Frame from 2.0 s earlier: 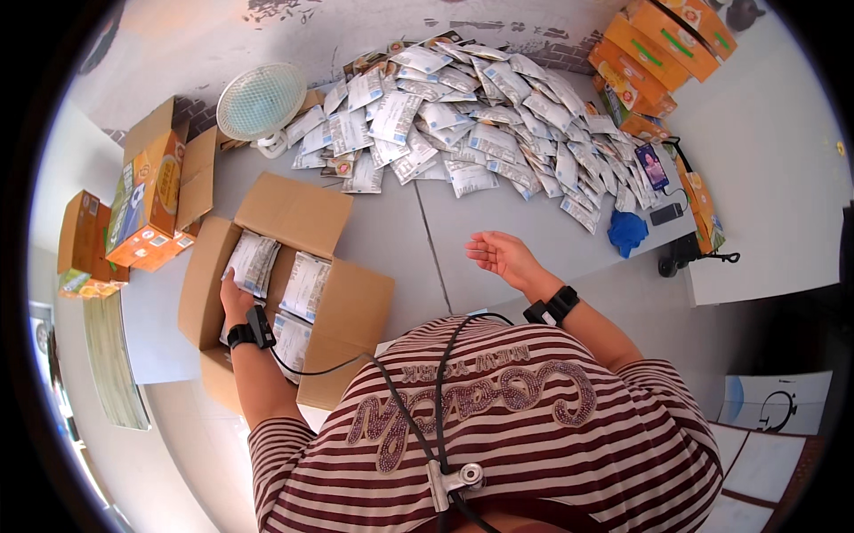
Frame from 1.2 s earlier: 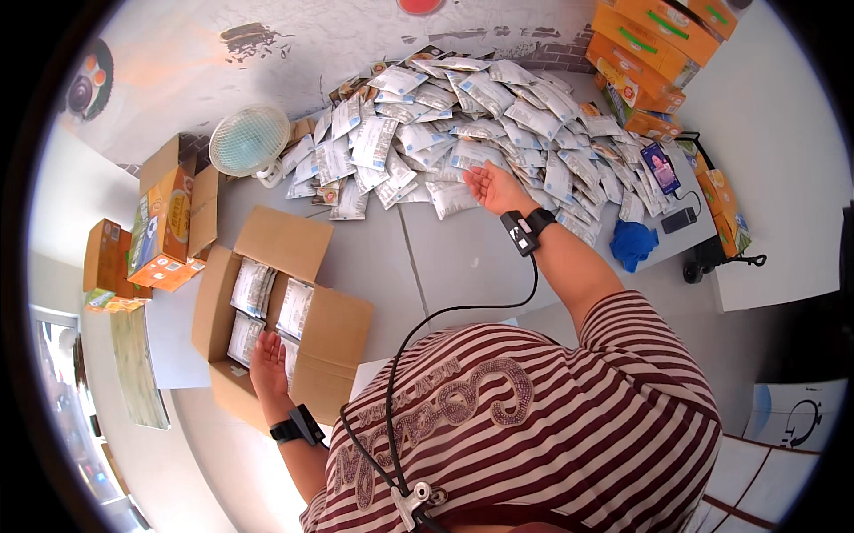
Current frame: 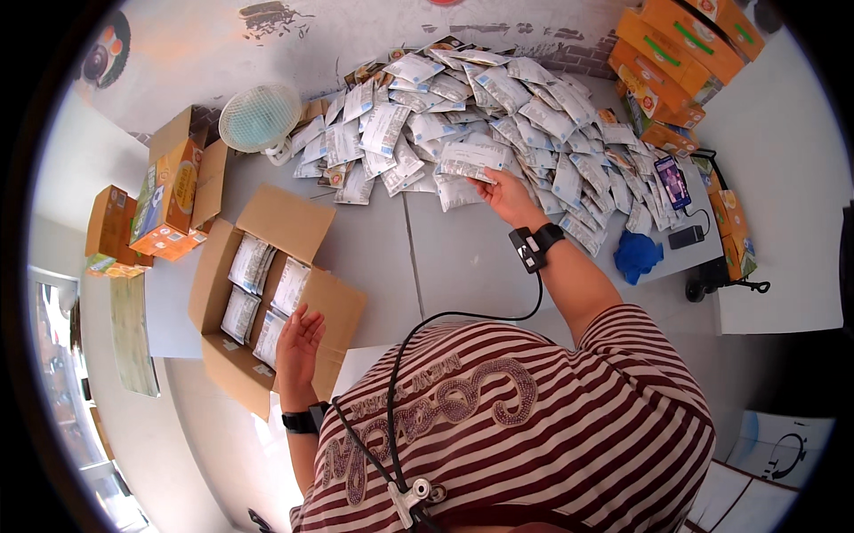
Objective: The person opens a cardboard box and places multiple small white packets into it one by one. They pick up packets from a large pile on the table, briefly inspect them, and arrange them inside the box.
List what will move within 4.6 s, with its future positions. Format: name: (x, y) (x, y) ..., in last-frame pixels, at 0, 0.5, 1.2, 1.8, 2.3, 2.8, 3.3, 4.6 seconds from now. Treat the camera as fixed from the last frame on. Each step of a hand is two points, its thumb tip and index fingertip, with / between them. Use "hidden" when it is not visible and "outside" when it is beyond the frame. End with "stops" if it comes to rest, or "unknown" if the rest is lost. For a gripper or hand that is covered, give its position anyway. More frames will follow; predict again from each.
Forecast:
small white packet: (471, 160) (383, 252) (361, 286) (298, 295) (235, 316) (239, 310) (245, 302) (237, 312)
left hand: (294, 319)/(306, 307) (359, 283)/(378, 280) (350, 295)/(368, 288) (282, 298)/(297, 283) (220, 324)/(228, 317) (223, 315)/(231, 310) (229, 305)/(237, 302) (236, 312)/(238, 305)
right hand: (489, 171)/(482, 167) (432, 251)/(418, 248) (407, 285)/(393, 283) (405, 273)/(403, 286) (413, 260)/(410, 271) (418, 260)/(413, 271) (421, 265)/(416, 276) (479, 210)/(470, 215)

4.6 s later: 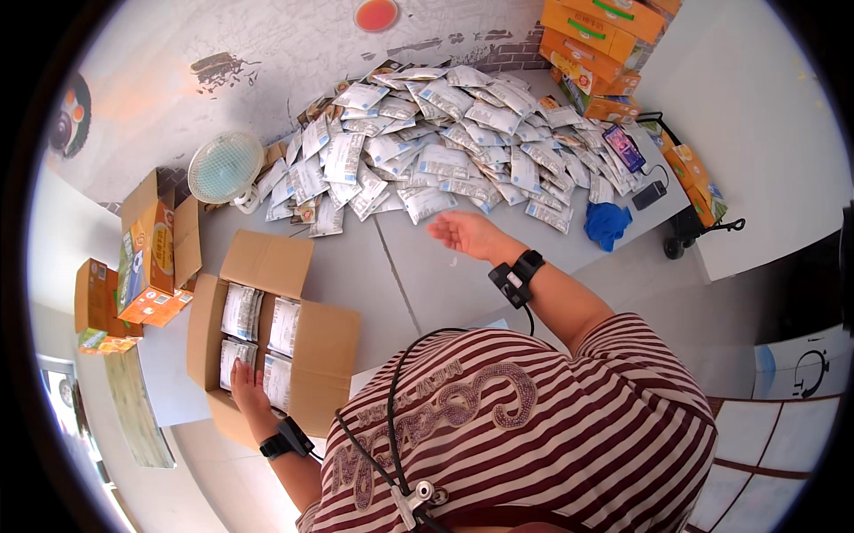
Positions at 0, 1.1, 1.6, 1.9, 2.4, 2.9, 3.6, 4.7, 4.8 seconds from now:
small white packet: (492, 117) (492, 117) (504, 131) (479, 160) (374, 279) (349, 336) (322, 347) (287, 324) (288, 324)
left hand: (236, 364)/(237, 359) (284, 421)/(288, 409) (282, 401)/(288, 389) (284, 373)/(292, 361) (340, 331)/(351, 315) (365, 348)/(362, 322) (330, 349)/(334, 325) (289, 330)/(282, 317) (288, 330)/(281, 317)
right hand: (445, 214)/(438, 221) (501, 126)/(488, 132) (514, 143)/(506, 143) (497, 169)/(491, 170) (414, 257)/(403, 263) (385, 296)/(375, 301) (354, 299)/(344, 305) (431, 267)/(416, 275) (430, 268)/(416, 275)

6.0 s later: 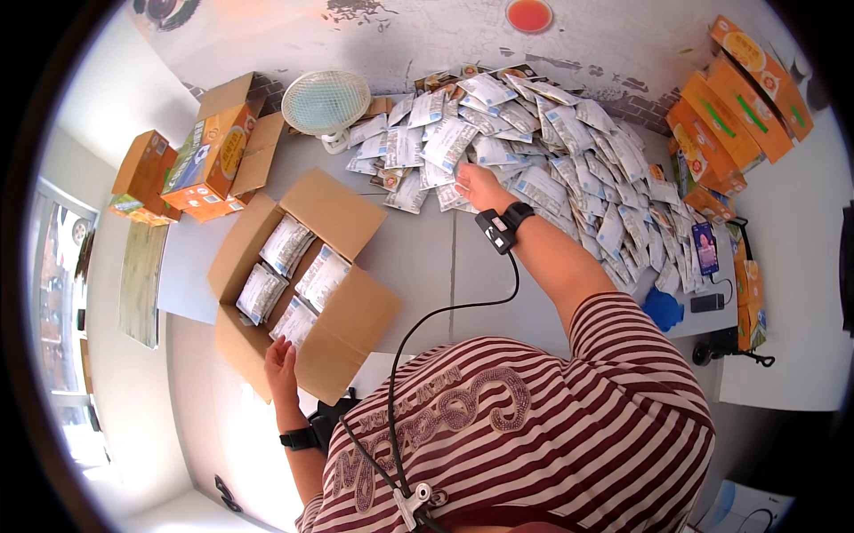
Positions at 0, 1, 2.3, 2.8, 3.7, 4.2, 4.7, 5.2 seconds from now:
small white packet: (450, 144) (437, 163) (353, 321) (285, 328) stops
left hand: (291, 349)/(284, 338) (313, 381)/(306, 371) (347, 314)/(356, 298) (284, 318)/(281, 308) (296, 320)/(286, 302) (293, 309)/(287, 295) (317, 333)/(321, 320) (317, 367)/(318, 354)
right hand: (457, 164)/(458, 168) (462, 152)/(454, 153) (442, 282)/(427, 287) (451, 276)/(438, 280) (469, 275)/(456, 277) (526, 239)/(519, 237) (575, 187)/(568, 187) (568, 147)/(559, 151)

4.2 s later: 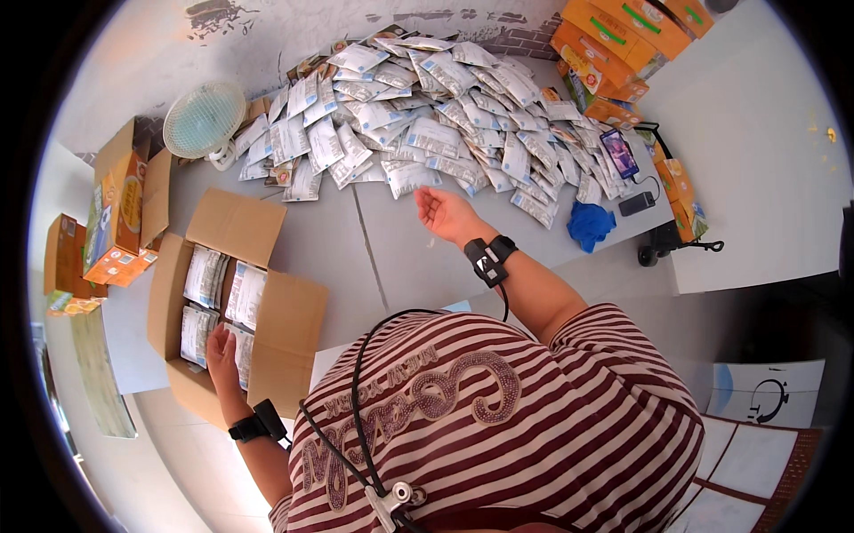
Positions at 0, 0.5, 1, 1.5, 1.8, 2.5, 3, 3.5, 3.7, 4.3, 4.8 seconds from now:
small white packet: (450, 73) (450, 73) (450, 73) (453, 74) (447, 106) (330, 278) (302, 297) (220, 299) (206, 292) (197, 277) (203, 270)
left hand: (231, 334)/(222, 322) (258, 347)/(258, 334) (270, 383)/(267, 370) (277, 377)/(274, 365) (276, 354)/(276, 341) (298, 305)/(319, 292) (293, 317)/(289, 289) (222, 315)/(216, 303) (207, 309)/(202, 300) (196, 290)/(192, 282) (199, 282)/(195, 273)
right hand: (432, 190)/(425, 190) (471, 127)/(463, 129) (456, 93)/(448, 99) (465, 85)/(461, 88) (468, 116)/(463, 114) (370, 262)/(351, 258) (346, 279)/(338, 281) (357, 254)/(355, 269) (371, 247)/(366, 261) (388, 241)/(381, 256) (393, 246)/(387, 258)

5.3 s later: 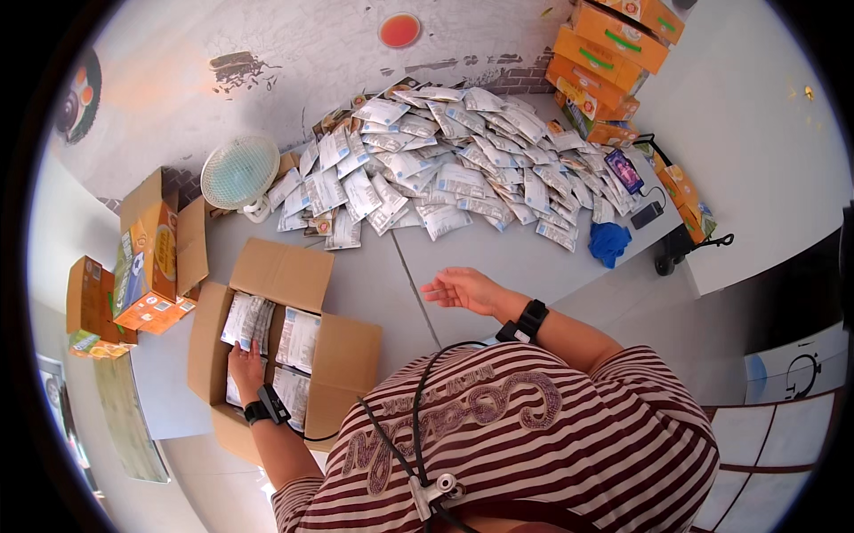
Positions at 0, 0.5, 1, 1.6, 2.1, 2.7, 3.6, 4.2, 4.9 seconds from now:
small white packet: (442, 95) (442, 95) (442, 95) (436, 93) (454, 91) (412, 229) (355, 329) (250, 381) (241, 376)
left hand: (233, 342)/(240, 335) (254, 380)/(257, 371) (300, 447)/(301, 436) (318, 472)/(316, 462) (309, 443)/(310, 431) (318, 357)/(327, 344) (350, 348)/(347, 327) (246, 397)/(249, 387) (232, 394)/(237, 387)
right hand: (441, 273)/(438, 284) (457, 174)/(448, 182) (454, 105)/(443, 113) (446, 100)/(434, 103) (464, 99)/(452, 101) (440, 221)/(420, 232) (408, 296)/(392, 310) (410, 288)/(394, 298) (415, 286)/(399, 295)

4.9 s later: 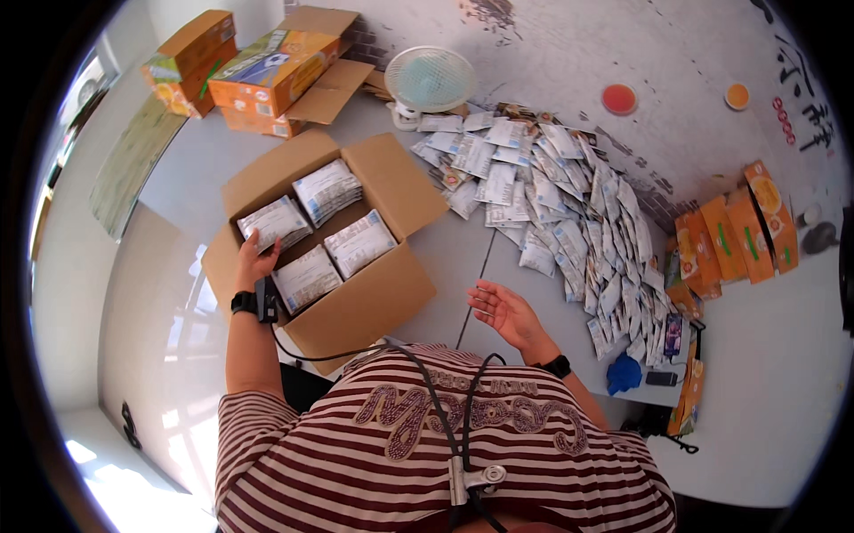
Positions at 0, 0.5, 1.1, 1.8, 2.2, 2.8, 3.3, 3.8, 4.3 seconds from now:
small white packet: (560, 141) (560, 141) (560, 141) (561, 141) (556, 164) (482, 264) (441, 301) (357, 247) (360, 238)
left hand: (250, 231)/(258, 229) (248, 246)/(247, 238) (259, 301)/(266, 289) (266, 352)/(271, 339) (281, 328)/(288, 316) (392, 282)/(404, 280) (423, 297)/(431, 289) (345, 249)/(351, 240) (346, 238)/(353, 236)
right hand: (499, 286)/(478, 282) (501, 273)/(482, 272) (557, 178)/(546, 178) (555, 149)/(546, 153) (562, 174)/(560, 173) (497, 268)/(488, 264) (465, 302)/(462, 303) (491, 293)/(478, 303) (512, 300)/(500, 305)

